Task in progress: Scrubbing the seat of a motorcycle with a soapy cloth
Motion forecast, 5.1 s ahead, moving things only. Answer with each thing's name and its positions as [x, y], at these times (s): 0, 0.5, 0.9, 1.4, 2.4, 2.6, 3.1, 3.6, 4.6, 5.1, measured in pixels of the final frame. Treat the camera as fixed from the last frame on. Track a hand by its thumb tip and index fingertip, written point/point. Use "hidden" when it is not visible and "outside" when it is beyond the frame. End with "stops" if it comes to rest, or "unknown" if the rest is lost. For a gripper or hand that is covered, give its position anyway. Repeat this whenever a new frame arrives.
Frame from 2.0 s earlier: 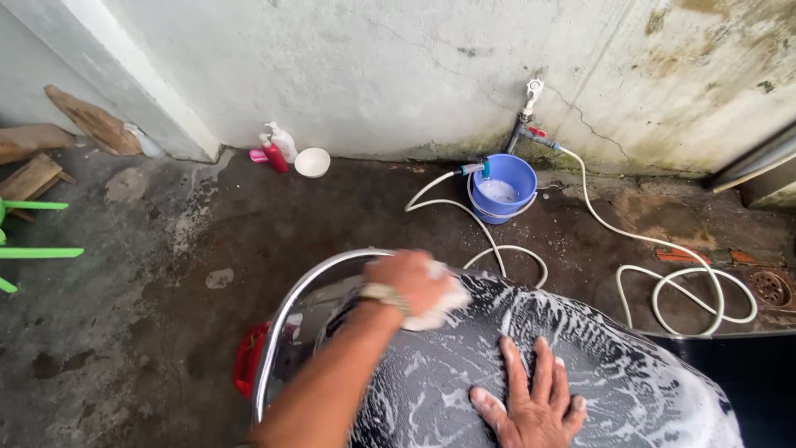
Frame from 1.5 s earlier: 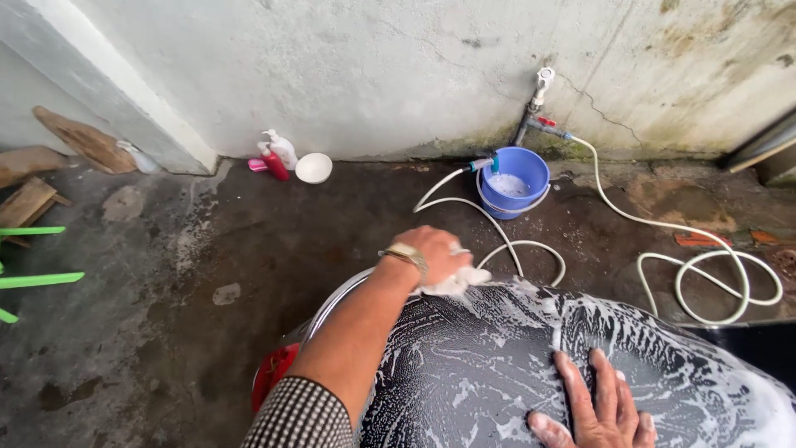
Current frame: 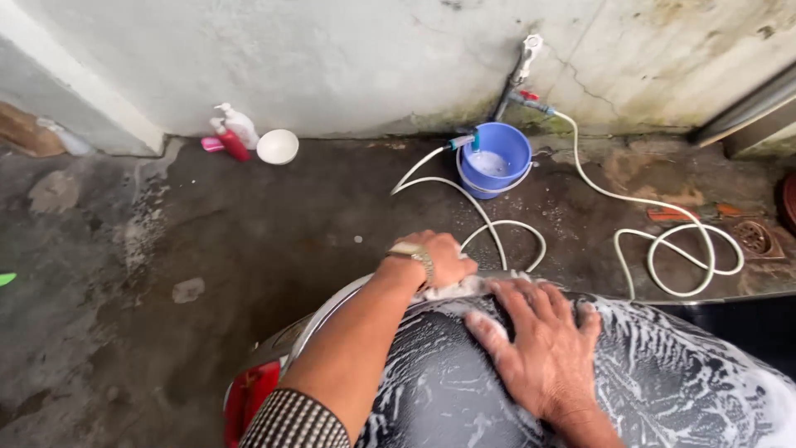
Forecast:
white soapy cloth: [453, 287] [287, 415] outside outside [401, 414] [465, 347] [423, 357] [552, 288] [652, 302] [729, 344]
left hand: [472, 265]/[450, 264] [274, 366]/[297, 370] [294, 435]/[268, 417] outside [400, 393]/[371, 372] [484, 322]/[457, 295] outside/[394, 404] [506, 443]/[437, 388] [497, 438]/[442, 383] outside/[641, 364]
right hand: [475, 320]/[491, 286] [472, 308]/[489, 286] [483, 314]/[498, 287] [481, 314]/[496, 296] [476, 309]/[493, 287] [488, 297]/[492, 284] [413, 429]/[392, 350] [535, 276]/[522, 276] [631, 297]/[612, 285] [717, 335]/[695, 318]

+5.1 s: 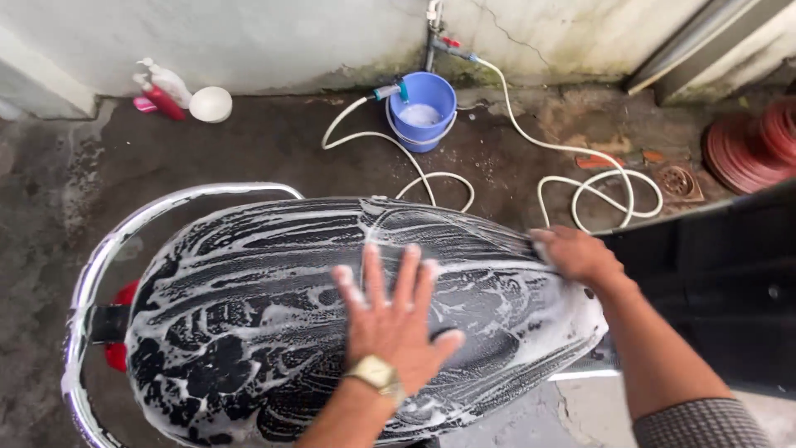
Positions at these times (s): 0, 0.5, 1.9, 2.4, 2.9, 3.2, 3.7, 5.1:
white soapy cloth: [544, 250] [597, 305] [499, 220] [584, 261] [597, 292] [590, 288] [567, 263] [522, 241]
left hand: [465, 332]/[428, 257] [519, 349]/[486, 259] [512, 328]/[490, 264] [515, 325]/[491, 260] stops
right hand: [531, 242]/[525, 231] [601, 291]/[591, 281] [491, 210]/[481, 217] [581, 248]/[567, 250] [611, 276]/[597, 271] [598, 274]/[593, 265] [565, 248]/[560, 247] [522, 233]/[529, 235]

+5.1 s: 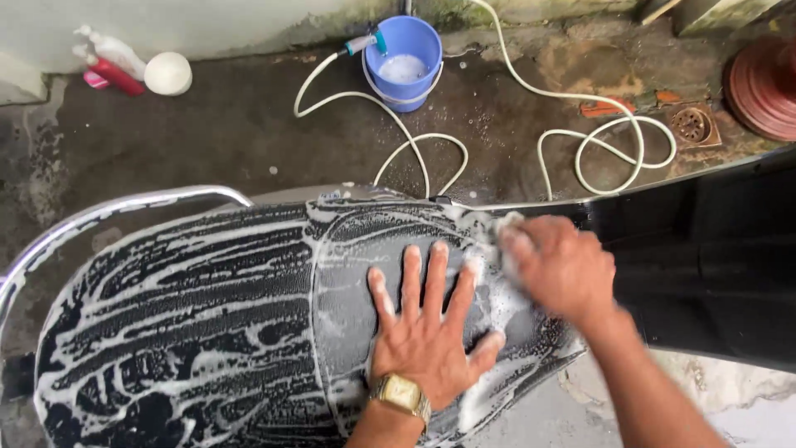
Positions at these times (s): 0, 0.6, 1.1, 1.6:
white soapy cloth: [509, 241] [532, 254] [574, 260] [577, 278]
right hand: [507, 235]/[518, 232] [530, 259]/[542, 246] [576, 250]/[567, 248] [585, 272]/[577, 260]

